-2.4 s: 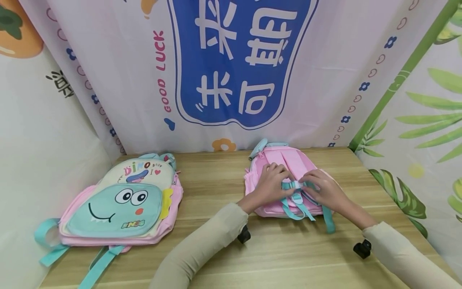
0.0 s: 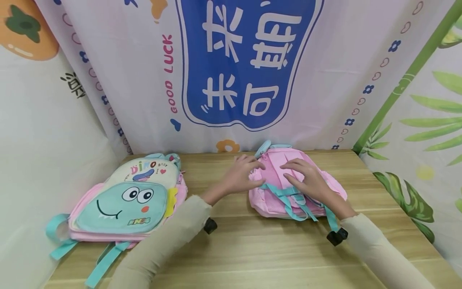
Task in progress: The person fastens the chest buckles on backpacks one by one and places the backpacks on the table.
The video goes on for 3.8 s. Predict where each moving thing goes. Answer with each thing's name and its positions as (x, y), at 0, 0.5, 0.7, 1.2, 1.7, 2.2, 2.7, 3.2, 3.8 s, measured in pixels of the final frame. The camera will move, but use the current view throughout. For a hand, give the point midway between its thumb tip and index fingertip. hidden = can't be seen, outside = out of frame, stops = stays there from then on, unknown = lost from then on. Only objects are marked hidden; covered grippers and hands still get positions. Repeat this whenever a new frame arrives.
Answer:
pink backpack with teal dinosaur pocket: (130, 201) (130, 201) (130, 201) (130, 201) (130, 201) (130, 201) (131, 200) (141, 199) (161, 196)
left hand: (258, 175) (212, 169) (190, 168) (143, 170) (117, 181) (113, 191) (114, 194) (122, 196) (139, 196)
right hand: (277, 172) (253, 165) (243, 166) (212, 176) (189, 190) (172, 200) (169, 205) (178, 204) (196, 202)

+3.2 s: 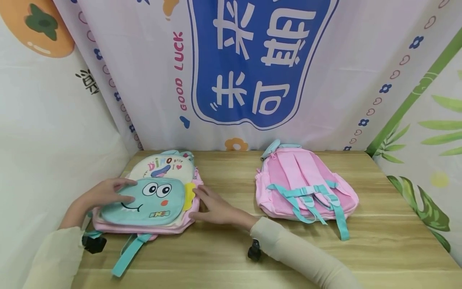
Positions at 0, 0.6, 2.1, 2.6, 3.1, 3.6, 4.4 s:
pink backpack with teal dinosaur pocket: (150, 194) (169, 193) (192, 188) (193, 188) (195, 189) (199, 187) (207, 185)
left hand: (132, 191) (148, 191) (168, 190) (170, 191) (171, 192) (172, 193) (177, 193)
right hand: (185, 201) (203, 200) (224, 197) (226, 195) (226, 197) (228, 191) (236, 181)

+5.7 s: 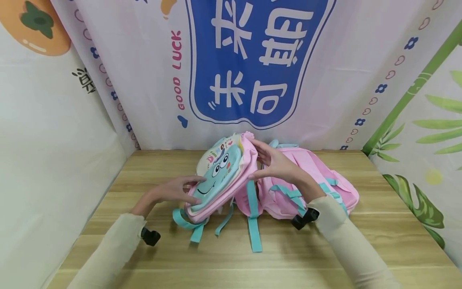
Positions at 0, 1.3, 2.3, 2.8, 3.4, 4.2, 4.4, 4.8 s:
pink backpack with teal dinosaur pocket: (222, 176) (231, 169) (229, 168) (224, 167) (217, 167) (207, 166) (204, 166) (200, 167)
left hand: (197, 190) (217, 187) (204, 160) (197, 136) (191, 142) (177, 145) (174, 146) (165, 150)
right hand: (241, 156) (217, 137) (210, 139) (203, 141) (203, 148) (225, 162) (229, 169) (233, 181)

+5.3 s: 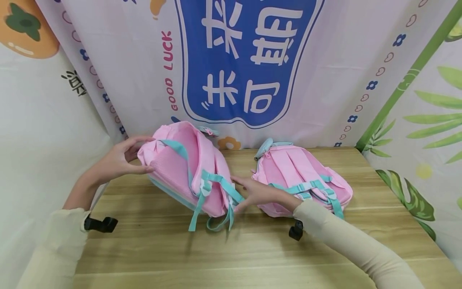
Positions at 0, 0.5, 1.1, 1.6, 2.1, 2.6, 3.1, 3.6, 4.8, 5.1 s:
pink backpack with teal dinosaur pocket: (189, 169) (188, 174) (191, 181) (195, 184) (200, 185) stops
left hand: (149, 154) (146, 164) (148, 180) (151, 189) (157, 194) (159, 198) (159, 199) (159, 196) (204, 181) (218, 184)
right hand: (225, 192) (223, 191) (224, 192) (226, 193) (229, 193) (232, 193) stops

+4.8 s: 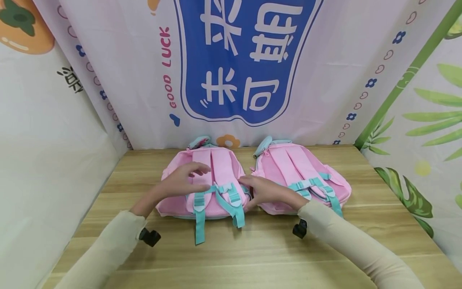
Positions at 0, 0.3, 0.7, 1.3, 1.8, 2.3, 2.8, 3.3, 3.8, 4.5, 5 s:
left hand: (203, 179) (217, 182) (217, 188) (208, 193) (208, 195) (204, 190) (199, 187) (203, 182) (205, 179) (206, 180) (203, 184)

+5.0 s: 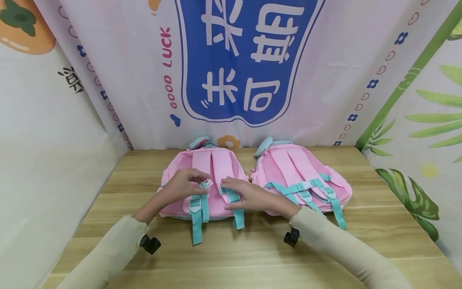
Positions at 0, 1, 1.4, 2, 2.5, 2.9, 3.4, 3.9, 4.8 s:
right hand: (216, 195) (212, 195) (211, 195) (213, 190) (216, 185) (218, 182) (217, 183) stops

